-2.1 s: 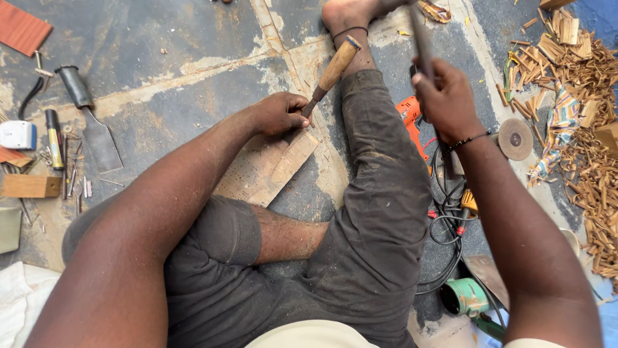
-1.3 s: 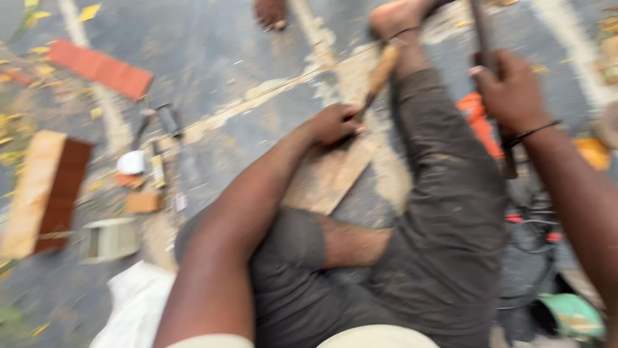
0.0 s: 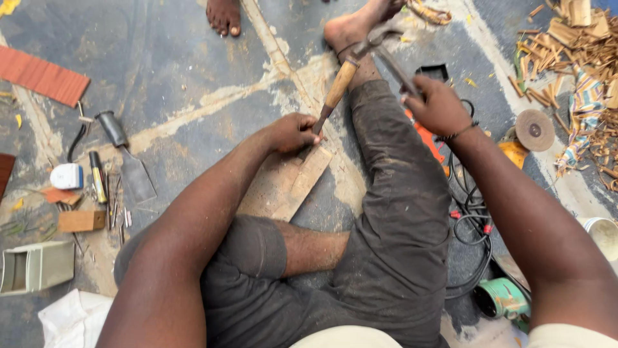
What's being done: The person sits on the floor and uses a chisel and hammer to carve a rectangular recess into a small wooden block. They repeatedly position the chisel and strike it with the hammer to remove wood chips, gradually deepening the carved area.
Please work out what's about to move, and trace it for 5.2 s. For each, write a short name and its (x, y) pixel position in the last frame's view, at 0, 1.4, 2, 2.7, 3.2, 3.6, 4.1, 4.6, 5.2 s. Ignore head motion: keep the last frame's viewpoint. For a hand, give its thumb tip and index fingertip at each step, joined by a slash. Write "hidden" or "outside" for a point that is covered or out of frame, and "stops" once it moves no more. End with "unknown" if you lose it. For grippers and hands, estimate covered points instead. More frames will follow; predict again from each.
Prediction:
wooden-handled chisel: (330, 102) (309, 127) (318, 140) (317, 119) (325, 113) (336, 122) (327, 112) stops
claw hammer: (401, 77) (378, 155) (379, 157) (378, 159) (397, 156) (402, 144) (451, 93) (419, 81) (437, 77)
left hand: (316, 142)/(316, 141) (300, 169)/(304, 166) (311, 168)/(312, 161) (314, 148)/(313, 142) stops
right hand: (406, 94)/(408, 88) (370, 146)/(364, 143) (372, 144)/(364, 143) (367, 146)/(362, 145) (395, 139)/(380, 131) (393, 144)/(387, 137) (430, 87)/(439, 88) (417, 103)/(432, 94) (417, 95)/(431, 88)

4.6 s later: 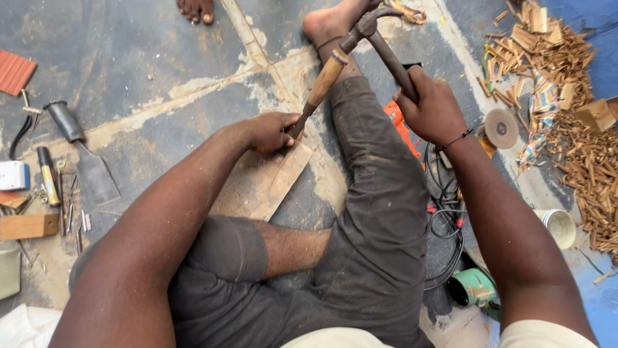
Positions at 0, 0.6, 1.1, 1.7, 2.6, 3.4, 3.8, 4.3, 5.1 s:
wooden-handled chisel: (312, 104) (310, 102) (312, 107) (314, 99) (309, 102) (310, 105) (308, 105) (305, 103) (287, 122)
claw hammer: (400, 75) (416, 72) (398, 82) (391, 82) (413, 76) (401, 77) (423, 63) (388, 94) (361, 157)
left hand: (293, 140)/(298, 134) (292, 143)/(298, 136) (290, 142)/(298, 136) (294, 143)/(298, 139) (288, 144)/(292, 139) (289, 145)/(293, 139) (287, 146)/(291, 142) (286, 146)/(290, 141) (275, 156)/(274, 155)
right hand: (397, 96)/(412, 88) (397, 89)/(410, 82) (394, 101)/(406, 94) (389, 96)/(400, 91) (401, 85)/(404, 79) (397, 91)/(411, 87) (409, 77)/(420, 74) (384, 103)/(392, 94) (349, 151)/(351, 152)

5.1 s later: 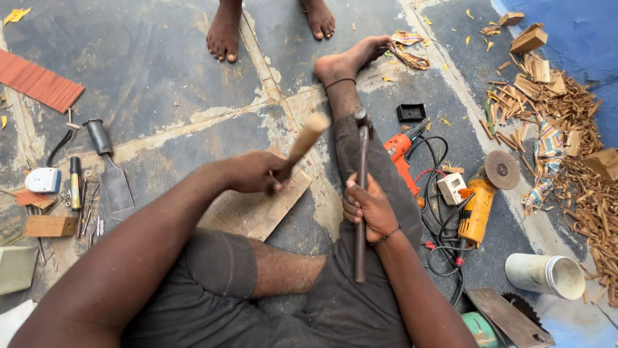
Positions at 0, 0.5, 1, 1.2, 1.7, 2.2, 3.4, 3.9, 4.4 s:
wooden-handled chisel: (294, 157) (276, 143) (285, 155) (283, 159) (285, 164) (292, 163) (298, 140) (297, 139) (302, 143)
claw hammer: (361, 191) (360, 195) (361, 193) (369, 194) (387, 180) (381, 166) (350, 205) (347, 204) (387, 161)
left hand: (281, 187)/(281, 186) (286, 155)/(289, 156) (282, 181)/(284, 179) (279, 181)/(282, 183) (278, 181)/(281, 181) (277, 179)/(280, 182) (288, 173)/(287, 170) (287, 174)/(287, 166) (288, 176)/(294, 162)
right hand: (350, 186)/(352, 187) (349, 184)/(350, 183) (349, 186)/(351, 185) (355, 194)/(353, 190) (372, 189)/(385, 182) (385, 161)/(391, 166) (340, 196)/(344, 200) (338, 195)/(342, 199) (369, 166)/(374, 167)

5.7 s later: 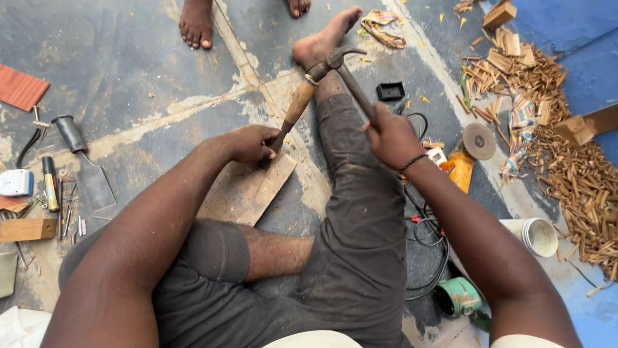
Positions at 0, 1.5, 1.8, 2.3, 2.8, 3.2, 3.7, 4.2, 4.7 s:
wooden-handled chisel: (291, 120) (262, 139) (258, 137) (267, 143) (271, 148) (255, 122) (242, 140) (222, 137) (232, 136)
claw hammer: (369, 111) (350, 168) (350, 167) (349, 165) (400, 117) (359, 149) (325, 183) stops
left hand: (272, 156)/(276, 147) (263, 164)/(265, 164) (265, 167)/(265, 166) (266, 168)/(266, 169) (266, 172)/(266, 171) (260, 140)/(259, 145) (257, 163)/(247, 162) (246, 164)/(247, 161) (252, 167)/(253, 167)
right hand: (371, 124)/(380, 115) (340, 157)/(344, 160) (338, 158)/(342, 160) (335, 163)/(340, 165) (375, 126)/(380, 125) (340, 153)/(346, 156) (311, 181)/(317, 184) stops

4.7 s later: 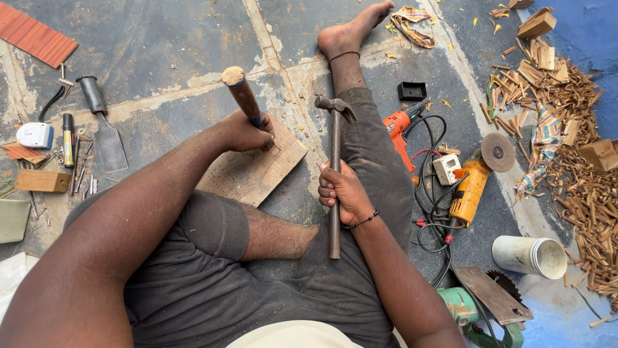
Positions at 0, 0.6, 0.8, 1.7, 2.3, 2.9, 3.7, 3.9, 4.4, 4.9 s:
wooden-handled chisel: (251, 108) (253, 109) (254, 107) (270, 116) (251, 96) (264, 104) (273, 115) (276, 120) (263, 117) (274, 117)
claw hammer: (335, 172) (334, 172) (333, 173) (412, 90) (343, 170) stops
left hand: (266, 142)/(268, 143) (268, 142)/(269, 142) (268, 142)/(270, 141) (269, 143)/(268, 141) (271, 129)/(270, 134) (276, 141)/(270, 139) (277, 140)/(279, 132) (276, 140)/(271, 138) (271, 140)/(268, 139) (277, 140)/(272, 136)
right hand: (322, 166)/(326, 168) (319, 168)/(325, 170) (317, 168)/(324, 170) (379, 89)/(382, 105) (336, 158)/(340, 164) (333, 159)/(339, 164) (333, 159)/(336, 160) (333, 158)/(334, 158) (331, 159)/(330, 157) (328, 159)/(332, 161)

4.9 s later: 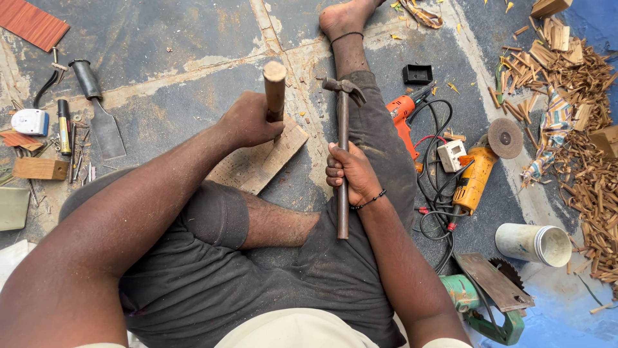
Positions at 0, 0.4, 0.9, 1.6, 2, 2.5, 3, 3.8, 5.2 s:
wooden-handled chisel: (275, 102) (277, 102) (281, 104) (236, 172) (231, 169) (231, 168) (230, 172) (235, 171) (239, 170)
claw hammer: (343, 155) (368, 130) (375, 117) (344, 168) (345, 159) (280, 240) (272, 252) (267, 255) (285, 233)
left hand: (279, 125)/(273, 121) (280, 127)/(276, 122) (280, 128)/(278, 125) (236, 205)/(257, 176) (240, 201)/(248, 172) (234, 208)/(247, 174) (235, 212)/(248, 172) (237, 209)/(252, 168) (235, 179)/(251, 169)
right hand: (331, 146)/(335, 147) (359, 131)/(355, 138) (372, 135)/(392, 127) (336, 158)/(339, 167) (331, 181)/(334, 180) (299, 244)/(292, 218) (300, 247)/(287, 220) (298, 248)/(279, 218) (298, 232)/(290, 214)

